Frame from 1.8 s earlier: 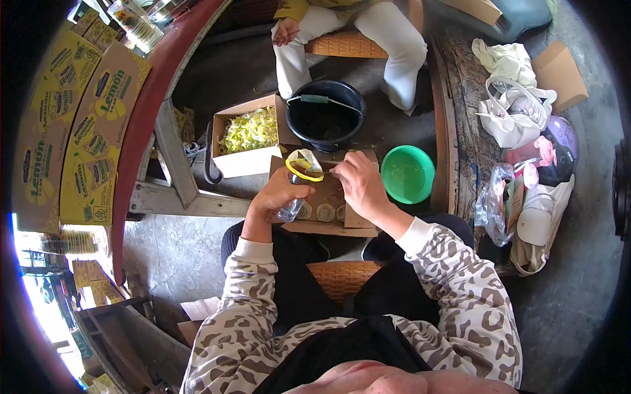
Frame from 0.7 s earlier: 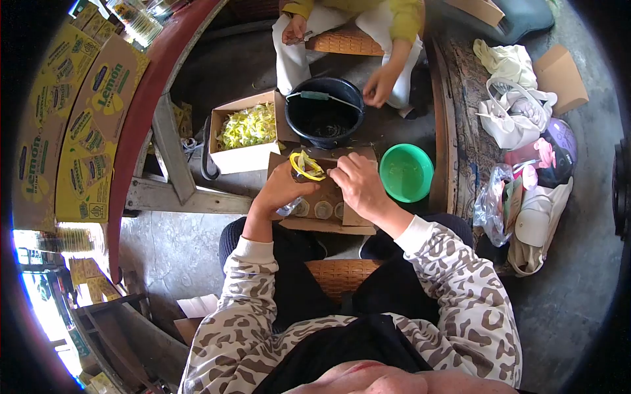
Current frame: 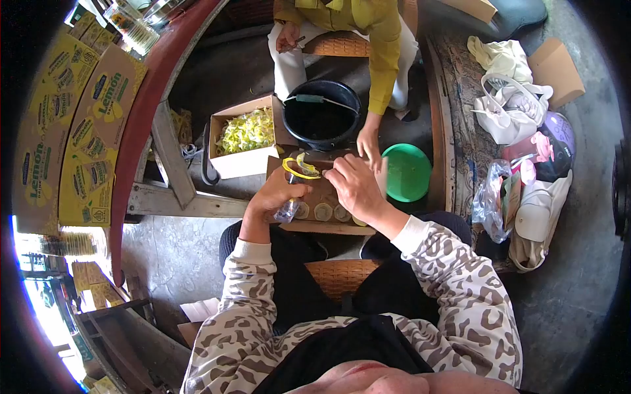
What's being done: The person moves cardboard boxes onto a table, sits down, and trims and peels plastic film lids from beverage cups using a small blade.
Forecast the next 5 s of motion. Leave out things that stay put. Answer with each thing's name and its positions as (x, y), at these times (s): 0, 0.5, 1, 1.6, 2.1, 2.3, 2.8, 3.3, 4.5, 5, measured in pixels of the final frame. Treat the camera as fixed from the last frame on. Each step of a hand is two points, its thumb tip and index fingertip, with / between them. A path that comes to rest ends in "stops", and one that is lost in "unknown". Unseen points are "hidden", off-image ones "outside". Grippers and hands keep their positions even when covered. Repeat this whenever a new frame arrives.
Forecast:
clear plastic cup with yellow film rim: (295, 189) (297, 188) (297, 190) (298, 192) (295, 189) (297, 191) (296, 192) (298, 175) (278, 165) (270, 165)
small flat metal blade: (317, 175) (320, 169) (318, 180) (322, 174) (317, 179) (319, 176) (318, 176) (325, 160) (325, 166) (301, 181)
left hand: (309, 189)/(309, 174) (309, 195)/(306, 171) (317, 193)/(311, 173) (313, 191)/(309, 171) (307, 189)/(307, 176) (311, 194)/(313, 176) (311, 198)/(312, 186) (313, 188)/(303, 159) (294, 169)/(291, 148) (285, 170)/(283, 147)
right hand: (334, 181)/(331, 177) (338, 175)/(334, 173) (333, 185)/(330, 182) (334, 179)/(332, 175) (330, 186)/(331, 184) (334, 182)/(333, 180) (333, 180)/(330, 178) (336, 170)/(338, 167) (335, 173)/(335, 169) (319, 186)/(313, 183)

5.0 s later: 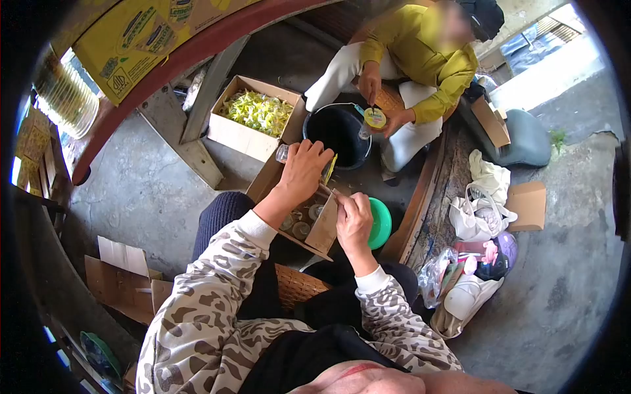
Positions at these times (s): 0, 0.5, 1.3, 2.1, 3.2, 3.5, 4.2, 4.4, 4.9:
clear plastic cup with yellow film rim: (308, 161) (320, 169) (340, 188) (341, 186) (328, 208) (336, 209) (346, 188) (349, 187) (334, 155)
small flat metal blade: (328, 190) (349, 183) (363, 182) (359, 182) (361, 183) (359, 184) (366, 181) (369, 183) (360, 188)
left hand: (316, 173)/(330, 155) (323, 182)/(325, 158) (349, 199)/(350, 186) (347, 196)/(347, 190) (339, 183)/(336, 185) (339, 181)/(338, 186) (342, 179)/(344, 174) (355, 204)/(355, 166) (345, 168)/(334, 152)
right hand: (341, 203)/(340, 197) (352, 198)/(354, 194) (363, 195)/(364, 192) (363, 199)/(365, 194) (363, 197)/(366, 195) (360, 196)/(362, 193) (361, 194)/(362, 191) (367, 193)/(365, 191) (366, 197)/(369, 193)

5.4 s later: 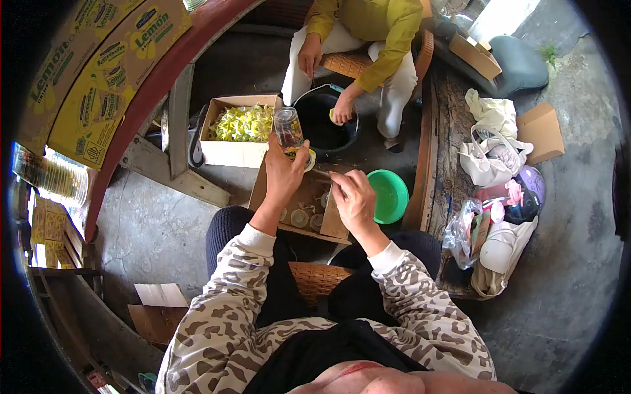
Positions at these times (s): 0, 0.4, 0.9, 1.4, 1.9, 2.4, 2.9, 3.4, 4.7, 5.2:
clear plastic cup with yellow film rim: (292, 136) (297, 140) (311, 151) (291, 139) (296, 143) (300, 146) (303, 149) (300, 147) (297, 147) (304, 151)
small flat metal blade: (324, 173) (328, 173) (333, 174) (329, 169) (332, 169) (335, 171) (336, 171) (331, 169) (334, 171) (338, 174)
left hand: (306, 144)/(290, 137) (308, 146)/(291, 141) (322, 156)/(307, 154) (303, 147)/(284, 132) (304, 148)/(283, 135) (308, 150)/(286, 137) (311, 152)/(298, 143) (308, 149)/(297, 141) (306, 151)/(284, 138) (321, 152)/(295, 141)

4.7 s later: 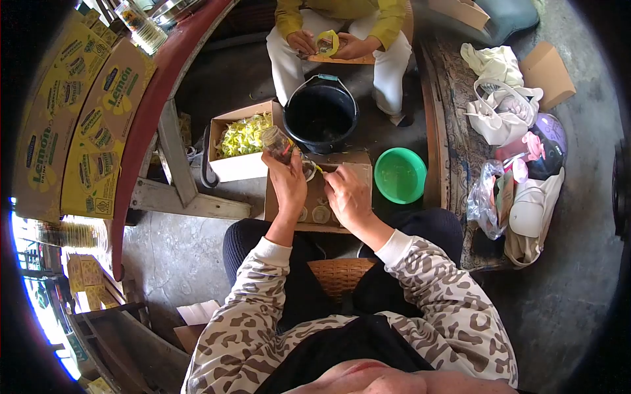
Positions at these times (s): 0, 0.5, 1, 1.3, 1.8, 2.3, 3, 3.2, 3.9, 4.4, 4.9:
clear plastic cup with yellow film rim: (285, 151) (292, 153) (283, 151) (300, 156) (284, 153) (285, 155) (288, 162) (278, 169) (274, 171) (284, 172) (289, 169)
small flat metal blade: (326, 166) (332, 168) (329, 166) (332, 166) (335, 168) (328, 168) (326, 181) stops
left hand: (295, 152)/(271, 146) (308, 150)/(282, 146) (296, 146)/(273, 144) (314, 155)/(294, 148) (295, 153)/(277, 139) (296, 152)/(277, 143) (298, 159)/(285, 149) (287, 158)/(270, 149) (284, 164)/(269, 156) (295, 167)/(281, 159) (298, 165)/(280, 157)
right hand: (331, 188)/(328, 178) (339, 174)/(340, 172) (335, 183)/(332, 176) (339, 181)/(338, 175) (338, 175)/(338, 170) (334, 188)/(331, 180) (333, 188)/(332, 183) (331, 189)/(330, 184) (332, 189)/(330, 185) (331, 193)/(331, 189) (331, 186)/(333, 182)

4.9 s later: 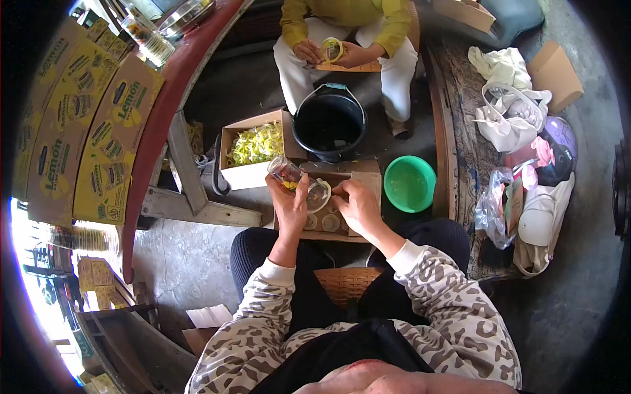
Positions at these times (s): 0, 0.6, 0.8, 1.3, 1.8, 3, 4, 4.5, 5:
clear plastic cup with yellow film rim: (295, 180) (281, 176) (289, 178) (299, 176) (310, 163) (198, 226) (215, 235) (261, 195) (300, 173)
small flat metal blade: (332, 194) (322, 192) (327, 189) (326, 182) (334, 169) (217, 204) (228, 213) (288, 195) (325, 175)
left hand: (303, 177)/(286, 168) (287, 171)/(272, 165) (295, 171)/(282, 165) (308, 175)/(290, 163) (381, 267)/(376, 247) (333, 339)/(375, 322) (315, 330)/(364, 320) (335, 276)/(372, 263) (299, 208)/(294, 198)
right hand: (336, 197)/(338, 193) (332, 205)/(330, 200) (334, 203)/(334, 196) (329, 190)/(329, 188) (332, 178)/(333, 174) (242, 231)/(241, 237) (234, 248)/(238, 243) (286, 200)/(291, 197) (323, 183)/(327, 179)

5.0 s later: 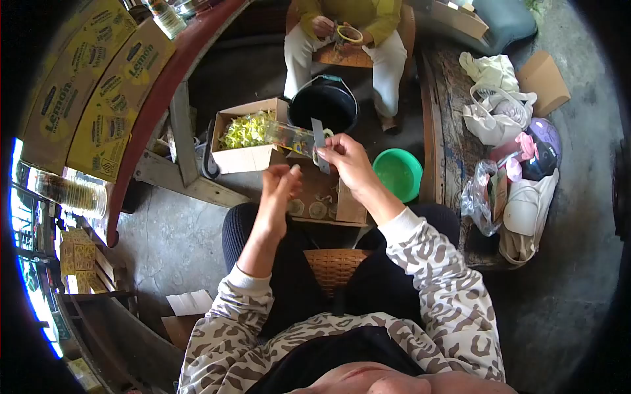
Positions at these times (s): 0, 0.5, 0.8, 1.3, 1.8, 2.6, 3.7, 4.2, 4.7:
clear plastic cup with yellow film rim: (298, 140) (292, 136) (295, 135) (295, 141) (291, 141) (277, 139) (300, 150) (283, 141) (287, 142)
small flat metal blade: (320, 144) (337, 141) (331, 150) (322, 158) (318, 173) (322, 162) stops
left hand: (295, 169)/(289, 164) (299, 129)/(291, 128) (302, 129)/(292, 127) (303, 140)/(293, 137) (301, 138)/(283, 134) (285, 130)/(271, 131) (306, 141)/(291, 145) (291, 134)/(276, 138) (293, 134)/(281, 136)
right hand: (318, 150)/(322, 148) (337, 147)/(337, 146) (333, 158)/(334, 152) (330, 166)/(333, 164) (323, 177)/(323, 172) (328, 170)/(325, 162) (330, 173)/(328, 165) (326, 176)/(324, 168) (328, 170)/(327, 166)

